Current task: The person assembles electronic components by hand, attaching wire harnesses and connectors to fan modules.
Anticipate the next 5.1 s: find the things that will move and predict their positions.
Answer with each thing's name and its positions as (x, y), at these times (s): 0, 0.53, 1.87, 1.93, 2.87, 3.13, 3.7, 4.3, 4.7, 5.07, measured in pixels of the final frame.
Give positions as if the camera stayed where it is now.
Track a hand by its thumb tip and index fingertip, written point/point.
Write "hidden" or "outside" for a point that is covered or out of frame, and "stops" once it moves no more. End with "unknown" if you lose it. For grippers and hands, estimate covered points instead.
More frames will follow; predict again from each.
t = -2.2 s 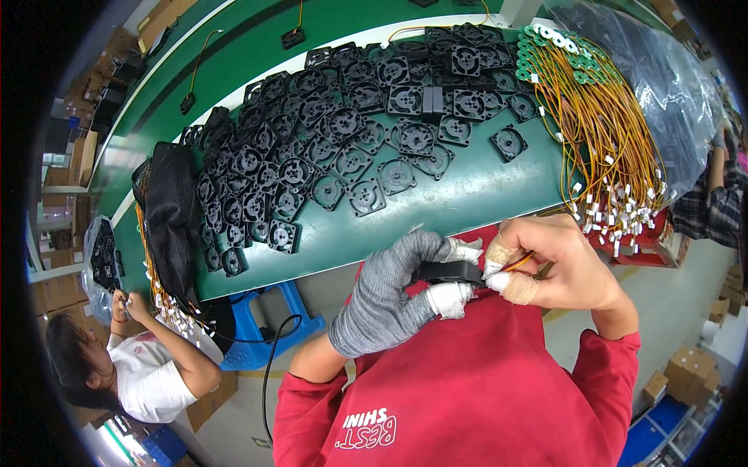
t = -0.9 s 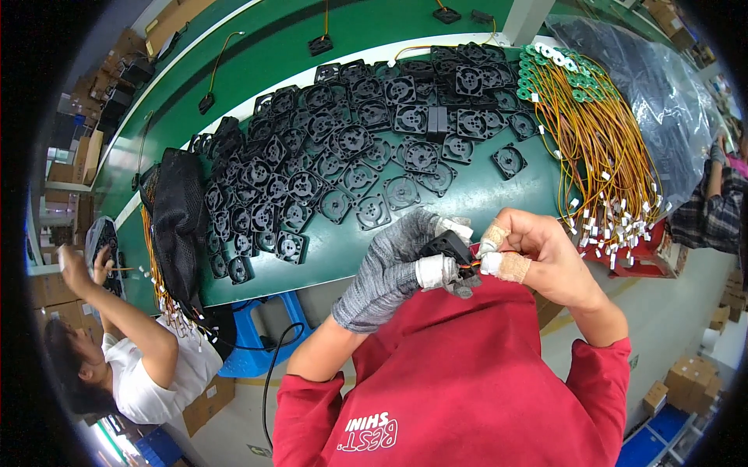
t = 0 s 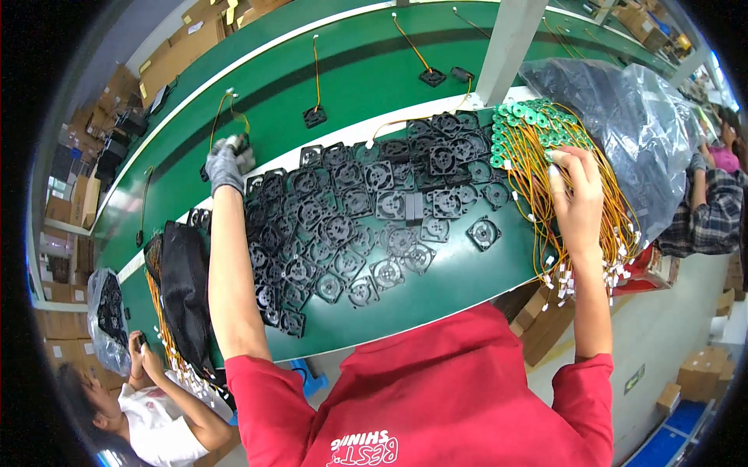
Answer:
black fan frame with attached wire: (242, 148) (290, 133) stops
black square fan frame: (484, 233) (484, 233) (451, 273) (447, 274) (445, 278) (445, 278) (441, 279) (438, 280) (443, 293) (447, 305)
round stator board with orange wires: hidden (557, 138) (658, 85) (664, 82) (603, 165) (643, 164) hidden (476, 317) (482, 300) (474, 296)
black fan frame with attached wire: (463, 75) (463, 75) (463, 75) (463, 75) (474, 73) (468, 71) (490, 67) stops
left hand: (232, 136)/(228, 140) (412, 195)/(420, 165) (449, 306)/(460, 289) (448, 306)/(459, 289) (384, 108)/(373, 106) (344, 39)/(338, 26) (452, 302)/(460, 262) (448, 303)/(434, 259) (450, 312)/(458, 273) (446, 309)/(474, 280)
right hand: (559, 167)/(561, 154) (553, 157)/(555, 136) unknown

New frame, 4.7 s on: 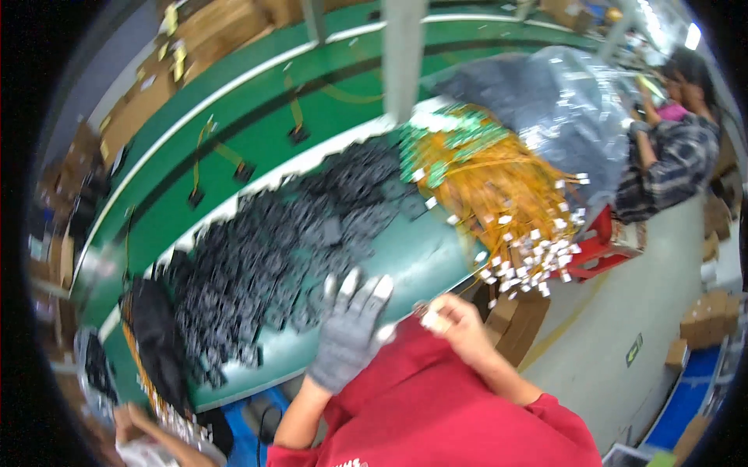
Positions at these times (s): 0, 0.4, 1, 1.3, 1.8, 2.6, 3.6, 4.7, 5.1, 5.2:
black square fan frame: (370, 306) (374, 317) (383, 337) (378, 339) (381, 342) (374, 344) (380, 344) (373, 343) (374, 334) (376, 335)
round stator board with orange wires: (421, 309) (413, 307) (386, 345) (387, 340) (385, 342) (370, 348) (382, 344) (379, 340) (380, 333) (379, 334)
left hand: (390, 325)/(387, 287) (383, 322)/(402, 290) (367, 339)/(375, 305) (389, 353)/(356, 290) (392, 360)/(364, 299) (377, 351)/(358, 300) (360, 344)/(367, 309) (373, 341)/(371, 315) (367, 338)/(363, 305) (371, 349)/(365, 308)
right hand: (427, 320)/(428, 316) (418, 317)/(422, 313) (399, 346)/(392, 343) (398, 342)/(391, 338) (398, 354)/(395, 347) (390, 353)/(393, 348) (396, 353)/(387, 338) (393, 354)/(383, 335) (398, 347)/(397, 342) (399, 347)/(398, 339)

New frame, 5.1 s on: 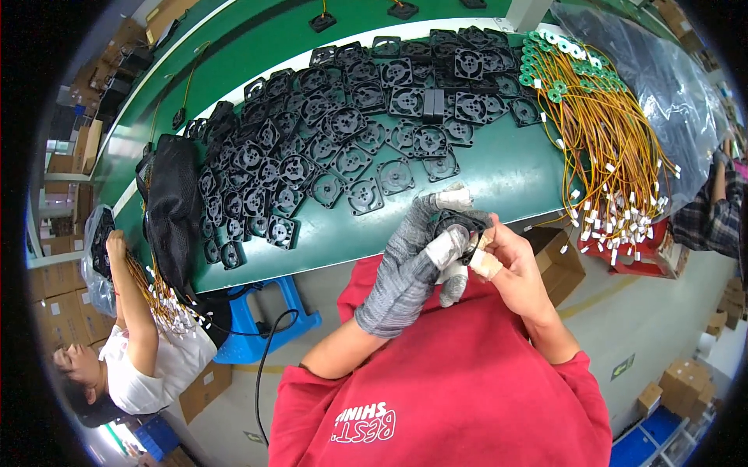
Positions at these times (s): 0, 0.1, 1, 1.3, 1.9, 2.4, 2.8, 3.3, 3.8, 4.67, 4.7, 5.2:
black square fan frame: (460, 236) (464, 238) (466, 251) (437, 251) (442, 250) (446, 263) (441, 265) (440, 269) (444, 277) (442, 272) (442, 273) (466, 303)
round stator board with orange wires: (462, 238) (461, 238) (463, 252) (460, 252) (453, 252) (452, 266) (439, 267) (435, 270) (440, 280) (469, 286) (469, 287) (496, 286)
left hand: (453, 238)/(453, 198) (457, 254)/(458, 200) (474, 286)/(467, 219) (463, 278)/(439, 210) (450, 266)/(455, 207) (456, 278)/(466, 223) (456, 281)/(462, 232) (458, 291)/(460, 240) (472, 305)/(476, 243) (453, 298)/(457, 258) (452, 296)/(455, 258) (454, 314)/(468, 285)
right hand: (472, 261)/(473, 255) (473, 262)/(474, 251) (464, 258)/(460, 234) (465, 259)/(459, 231) (470, 262)/(468, 261) (474, 274)/(470, 268) (480, 276)/(481, 262) (481, 275)/(480, 262) (481, 278)/(483, 269) (483, 290)/(490, 276) (482, 291)/(490, 276) (491, 296)/(498, 282)

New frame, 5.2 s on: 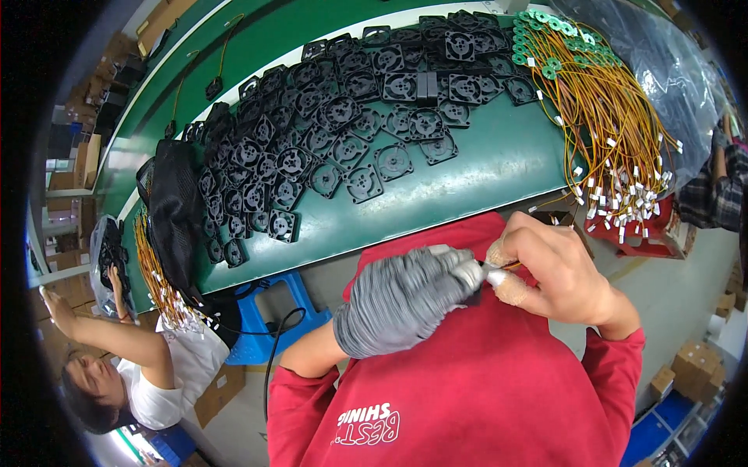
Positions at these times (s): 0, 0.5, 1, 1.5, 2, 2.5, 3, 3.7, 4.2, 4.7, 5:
black square fan frame: (472, 286) (458, 236) (467, 237) (463, 259) (449, 252) (454, 261) (461, 250) (469, 235) (469, 245) (471, 237) (467, 232)
round stator board with orange wires: (503, 267) (493, 244) (480, 256) (471, 278) (472, 267) (485, 274) (532, 256) (495, 248) (492, 263) (496, 253) (489, 242)
left hand: (460, 298)/(473, 267) (463, 255)/(468, 222) (454, 249)/(471, 232) (448, 262)/(473, 239) (455, 264)/(462, 223) (463, 271)/(470, 239) (476, 295)/(495, 268) (459, 247)/(467, 216) (465, 258)/(475, 230) (469, 254)/(479, 218) (461, 249)/(476, 215)
right hand: (498, 278)/(504, 262) (500, 245)/(502, 243) (494, 255)/(497, 251) (495, 264)/(490, 254) (496, 263)/(499, 246) (503, 268)/(510, 250) (508, 263)/(516, 244) (518, 229)/(516, 211) (515, 250)/(512, 226) (511, 234)/(512, 187) (515, 226)/(515, 188)

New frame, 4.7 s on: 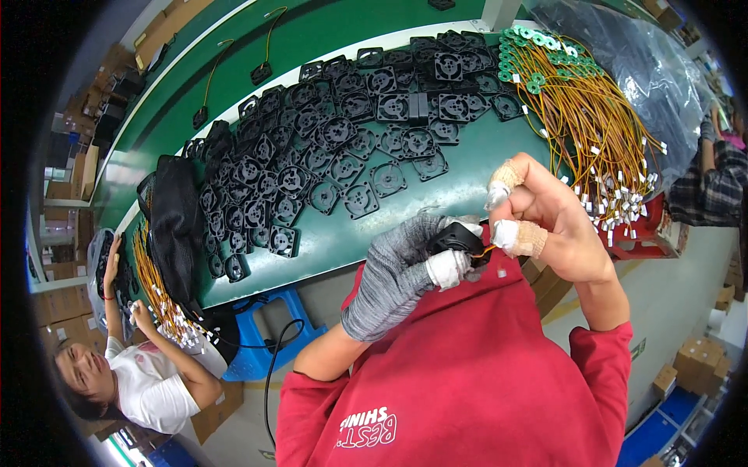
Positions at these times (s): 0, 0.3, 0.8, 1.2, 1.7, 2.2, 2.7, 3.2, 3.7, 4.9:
black square fan frame: (459, 242) (457, 238) (252, 28) (336, 22) (362, 15) (404, 7) stops
round stator board with orange wires: (482, 253) (477, 246) (268, 7) (339, 20) (363, 14) (401, 7) stops
black square fan frame: (430, 165) (430, 165) (430, 165) (430, 165) (430, 165) (430, 165) (430, 165) (430, 165) hidden (444, 199)
left hand: (461, 261)/(469, 228) (453, 257)/(466, 225) (238, 40)/(258, 9) (329, 14)/(329, 20) (398, 41)/(392, 14) (422, 216)/(425, 180) (412, 198)/(417, 176) (417, 192)/(413, 173) (417, 191)/(424, 169) (448, 216)/(453, 166)
right hand: (498, 240)/(497, 197) (502, 232)/(501, 198) (574, 151)/(583, 106) (552, 139)/(556, 115) (569, 70)/(579, 62) (610, 40)/(612, 34) unknown

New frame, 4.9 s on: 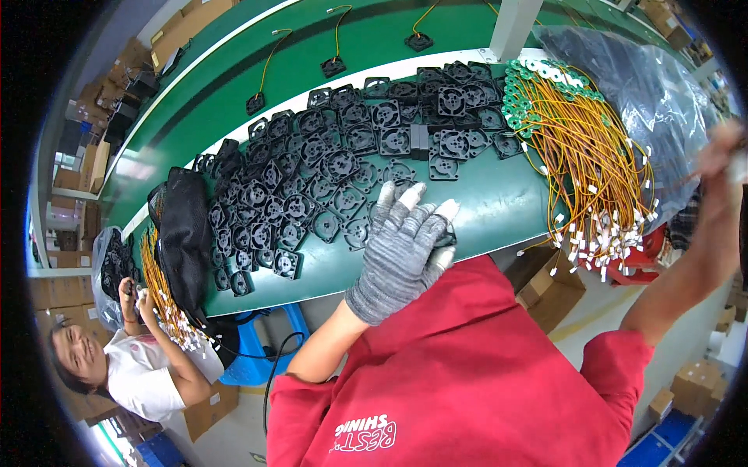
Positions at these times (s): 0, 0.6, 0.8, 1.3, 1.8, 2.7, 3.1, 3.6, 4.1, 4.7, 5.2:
black square fan frame: (442, 236) (446, 279) (444, 286) (450, 281) (451, 284) (446, 282) (444, 282) (447, 281) (436, 285) (432, 292) (428, 300)
round stator board with orange wires: (719, 158) (471, 286) (470, 287) (479, 278) (456, 291) (445, 281) (445, 281) (444, 284) (448, 282) (439, 294) (426, 304)
left hand: (445, 250)/(453, 204) (456, 307)/(454, 246) (456, 314)/(455, 249) (468, 307)/(458, 240) (463, 307)/(457, 243) (443, 287)/(443, 247) (439, 279)/(450, 253) (451, 294)/(450, 251) (441, 302)/(450, 250) (446, 304)/(447, 252) (459, 326)/(446, 278)
right hand: (702, 181)/(693, 143) (474, 289)/(476, 280) (475, 292)/(481, 281) (480, 284)/(489, 273) (468, 294)/(477, 281) (455, 297)/(459, 286) (457, 303)/(462, 293) (470, 289)/(473, 277) (469, 289)/(469, 286) (461, 300)/(461, 294) (468, 307)/(465, 296)

